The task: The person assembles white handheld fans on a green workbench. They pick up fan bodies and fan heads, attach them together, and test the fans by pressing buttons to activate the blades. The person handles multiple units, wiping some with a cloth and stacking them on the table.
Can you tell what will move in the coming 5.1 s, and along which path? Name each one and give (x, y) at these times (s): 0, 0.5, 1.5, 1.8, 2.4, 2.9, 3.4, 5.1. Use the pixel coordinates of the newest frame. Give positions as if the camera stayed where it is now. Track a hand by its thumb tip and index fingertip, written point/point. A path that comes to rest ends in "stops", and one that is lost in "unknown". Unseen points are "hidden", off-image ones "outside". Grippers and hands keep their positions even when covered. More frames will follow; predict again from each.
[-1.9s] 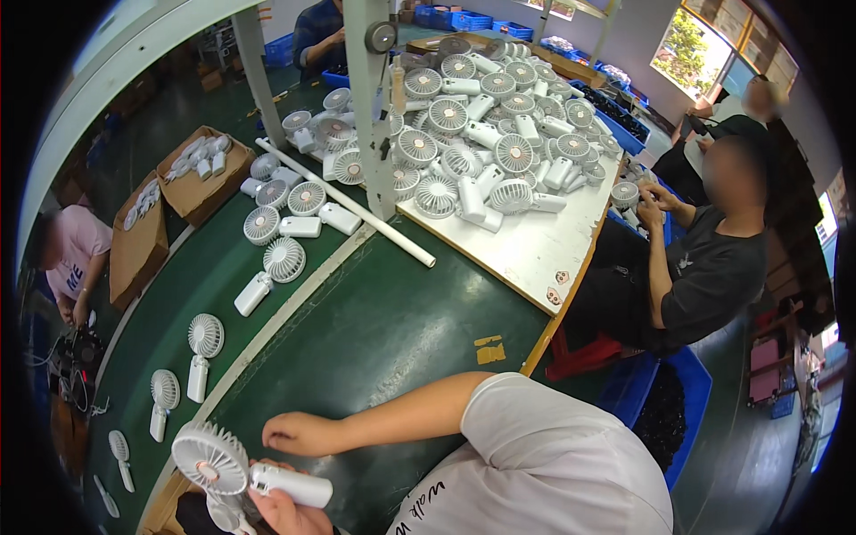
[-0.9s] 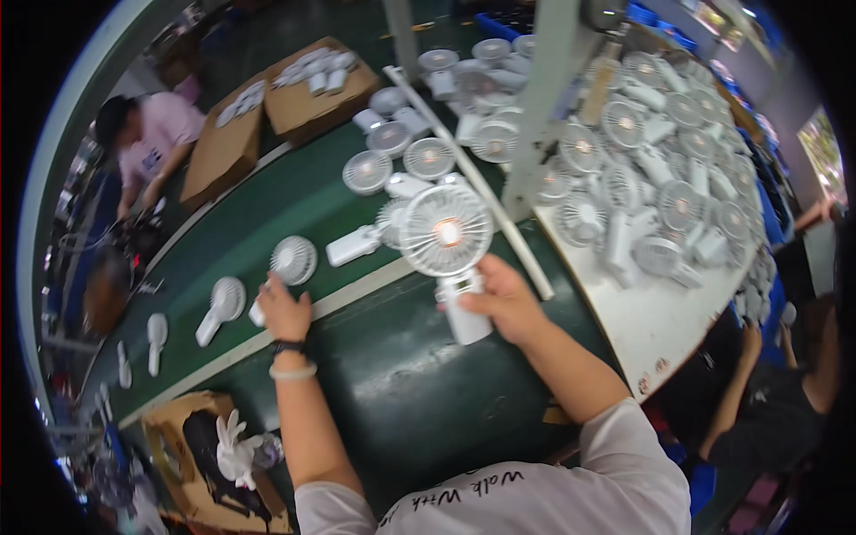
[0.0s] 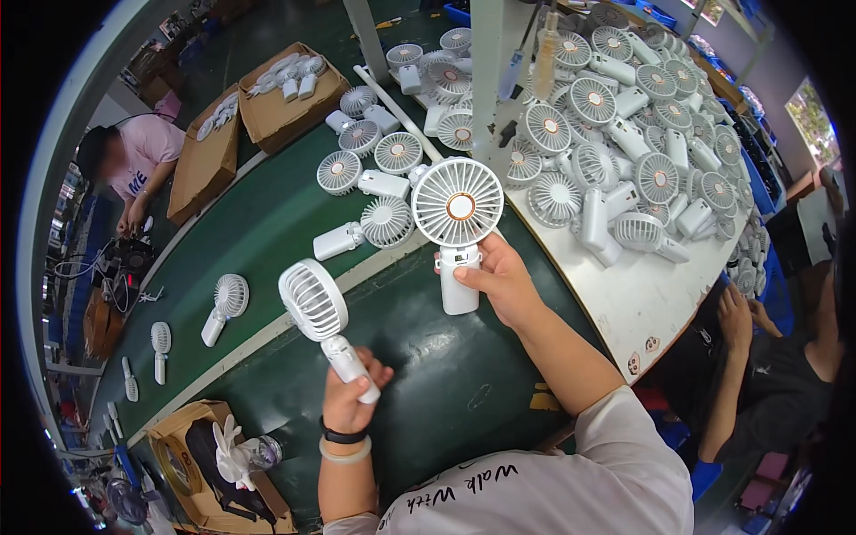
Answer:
white handheld fan: (457, 227) (500, 246) hidden hidden hidden hidden hidden hidden
white handheld fan: (326, 325) (348, 311) (321, 328) (317, 320) (302, 321) (305, 320) (304, 318) (290, 336)
white handheld fan: (370, 227) (370, 227) (370, 227) (370, 227) (362, 269) (418, 250) (428, 269) (304, 294)
left hand: (365, 381)/(358, 354) (380, 362)/(369, 319) (362, 352)/(347, 320) (333, 344)/(327, 319) (321, 339)/(315, 317) (324, 339)/(314, 315) (322, 338)/(312, 315) (340, 358)/(322, 318)
right hand: (457, 272)/(455, 230) (486, 290)/(488, 244) (625, 142)/(639, 127) (450, 219)/(443, 211) (401, 288)/(368, 288) (472, 274)/(459, 238) (467, 307)/(461, 267) (339, 325)/(326, 296)

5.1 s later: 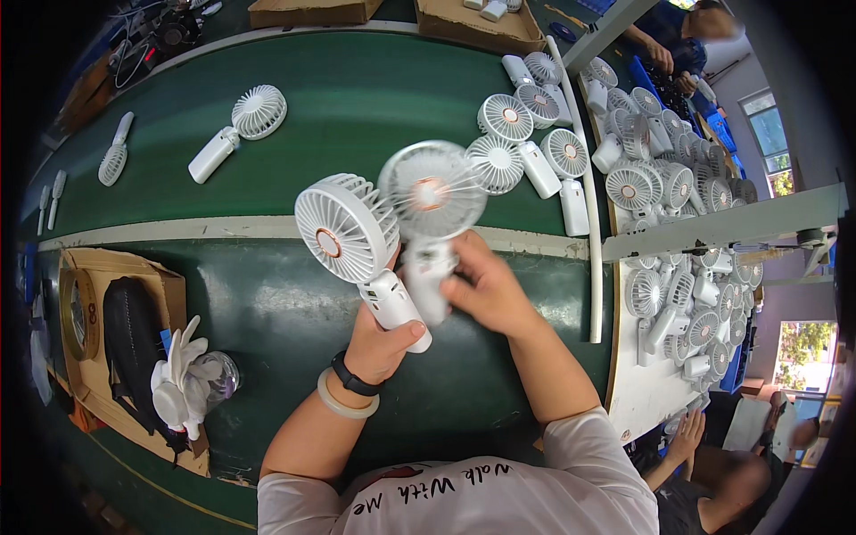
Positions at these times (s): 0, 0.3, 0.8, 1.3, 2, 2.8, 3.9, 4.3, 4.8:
white handheld fan: (361, 257) (375, 216) (376, 215) (377, 211) (397, 234) (415, 231) (514, 235) (586, 326) (646, 382)
white handheld fan: (431, 225) (343, 252) (343, 249) (345, 249) (355, 260) (368, 264) (487, 228) (614, 300) (664, 365)
white handheld fan: (487, 166) (471, 169) (551, 229) (535, 222) (493, 221) (486, 221) (563, 259) (590, 384) (636, 407)
white handheld fan: (242, 128) (242, 128) (242, 128) (242, 128) (242, 128) (242, 128) (242, 128) (410, 121) (464, 156)
left hand: (425, 325)/(409, 258) (417, 312)/(386, 261) (414, 309)/(382, 257) (418, 313)/(385, 259) (407, 337)/(396, 254) (433, 343)/(419, 277) (475, 412)/(486, 384) (390, 171)/(374, 130) (409, 181)/(445, 182)
right hand: (439, 283)/(433, 237) (433, 211)/(423, 180) (552, 288)/(565, 259) (562, 277)/(529, 246) (508, 257)/(476, 229) (471, 262)/(469, 232) (598, 281)/(519, 244) (589, 427)/(589, 366) (640, 421)/(664, 387)

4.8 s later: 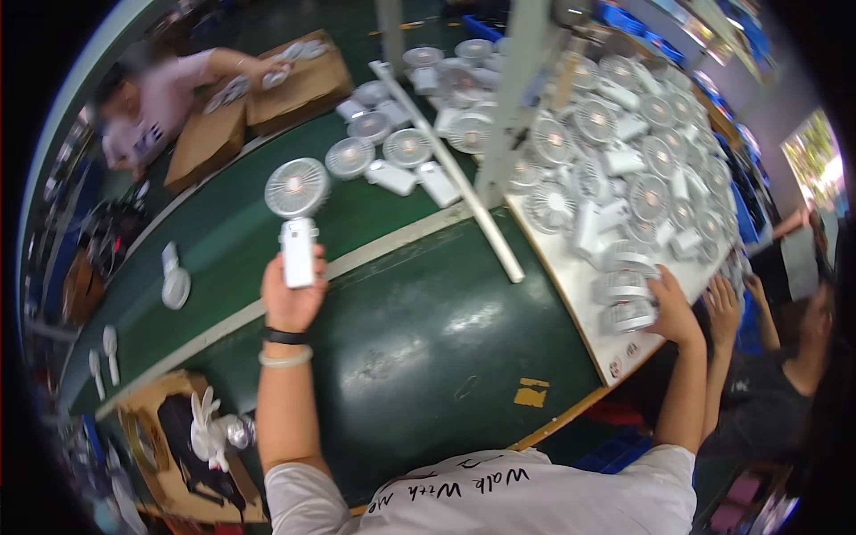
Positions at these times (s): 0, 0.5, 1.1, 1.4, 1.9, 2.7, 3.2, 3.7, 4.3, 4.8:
white handheld fan: (631, 259) (632, 240) stops
white handheld fan: (635, 316) (638, 297) stops
white handheld fan: (297, 217) (264, 307) (241, 293) (241, 286) (248, 288) (245, 300) (244, 293) (252, 303) (252, 299) (252, 293)
white handheld fan: (368, 165) (368, 165) (368, 165) (360, 164) (360, 178) (352, 235) (362, 230) (352, 253) (354, 249) (319, 273)
left hand: (283, 252)/(307, 238) (299, 329)/(329, 296) (296, 330)/(328, 293) (324, 329)/(332, 296) (335, 331)/(332, 298) (330, 323)/(326, 302) (336, 324)/(315, 303) (362, 341)/(348, 321) (359, 340)/(342, 309) (353, 341)/(332, 309)
right hand: (646, 328)/(647, 280) (676, 293)/(670, 265) (409, 246)/(393, 238) (374, 189)/(378, 162) (372, 196)/(376, 184) (394, 237)/(351, 252) (388, 241)/(358, 253) (362, 284)/(356, 265) (365, 281)/(358, 265) (345, 305)/(335, 288)

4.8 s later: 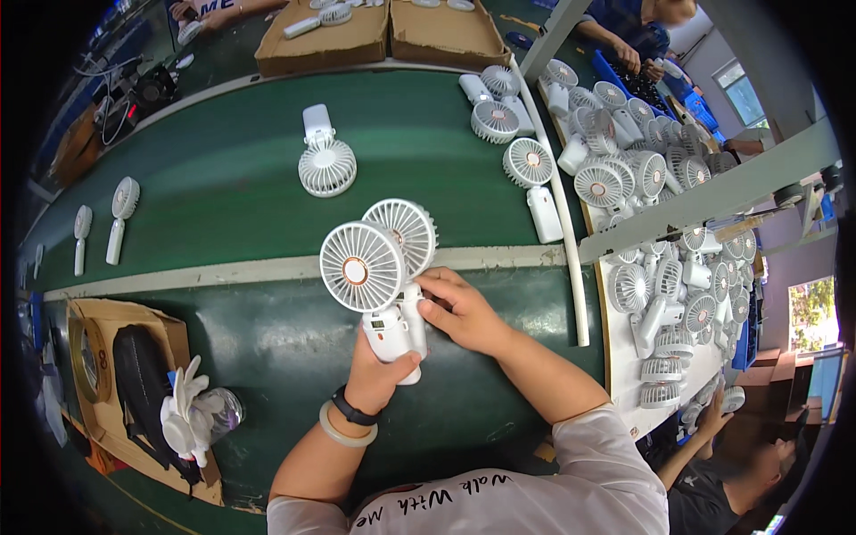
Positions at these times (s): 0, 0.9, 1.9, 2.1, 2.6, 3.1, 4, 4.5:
white handheld fan: (372, 288) (377, 302) (386, 292) (375, 292) (366, 293) (361, 292) (369, 309) (420, 217)
white handheld fan: (405, 261) (400, 240) (407, 239) (406, 243) (406, 256) (405, 264) (418, 268) (447, 248)
white handheld fan: (488, 112) (445, 165) (501, 230) (503, 232) (506, 227) (479, 247) (475, 252) (461, 304)
left hand: (417, 354)/(399, 305) (422, 364)/(391, 312) (426, 357)/(393, 303) (421, 358)/(391, 304) (419, 355)/(390, 305) (416, 355)/(393, 312) (430, 374)/(413, 317) (452, 378)/(433, 322)
right hand: (419, 309)/(410, 282) (412, 194)/(420, 149) (528, 257)/(491, 243) (531, 258)/(490, 242) (526, 255)/(483, 245) (470, 283)/(467, 256) (458, 286)/(453, 259) (446, 353)/(425, 299)

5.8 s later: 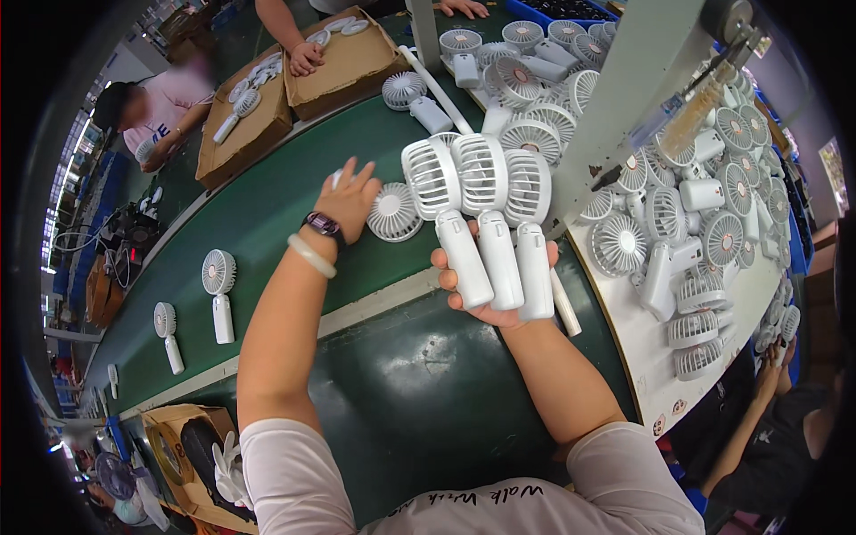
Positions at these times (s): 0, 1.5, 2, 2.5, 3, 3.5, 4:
white handheld fan: (380, 205) (352, 396) (313, 389) (297, 412) (297, 412) (301, 399) (426, 397)
left hand: (355, 205)/(373, 183) (345, 428)/(323, 401) (333, 419)/(302, 400) (316, 453)/(282, 439) (319, 454)/(288, 437) (337, 441)/(301, 414) (367, 375)/(355, 356)
right hand: (560, 243)/(474, 226) (744, 257)/(741, 255) (744, 258)/(750, 266) (640, 297)/(667, 246) (412, 278)/(406, 263) (405, 299)/(400, 292) (447, 254)/(445, 239)

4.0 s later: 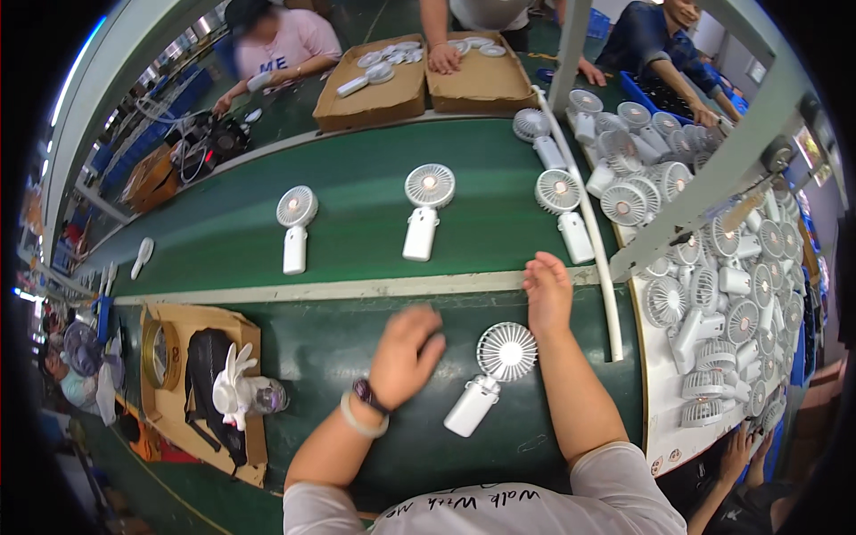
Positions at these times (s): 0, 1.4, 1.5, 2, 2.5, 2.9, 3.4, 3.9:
white handheld fan: (564, 210) (493, 209) (481, 197) (517, 152) (562, 239) (565, 305) (556, 307) (518, 300)
white handheld fan: (539, 136) (539, 136) (539, 136) (537, 136) (563, 207) (585, 291) (579, 297) (583, 305)
white handheld fan: (425, 207) (384, 337) (398, 342) (410, 347) (429, 354) stops
left hand: (441, 342)/(436, 321) (394, 385)/(397, 371) (403, 388)/(408, 381) (413, 395)/(404, 360) (431, 385)/(424, 359) (425, 379)/(418, 367) (422, 383)/(413, 367) (417, 388)/(410, 375)
right hand: (537, 265)/(538, 254) (515, 244)/(528, 213) (507, 220)/(519, 195) (518, 183)/(539, 167) (560, 286)/(565, 275) (565, 354)/(591, 334) (553, 345)/(579, 317) (521, 337)/(543, 301)

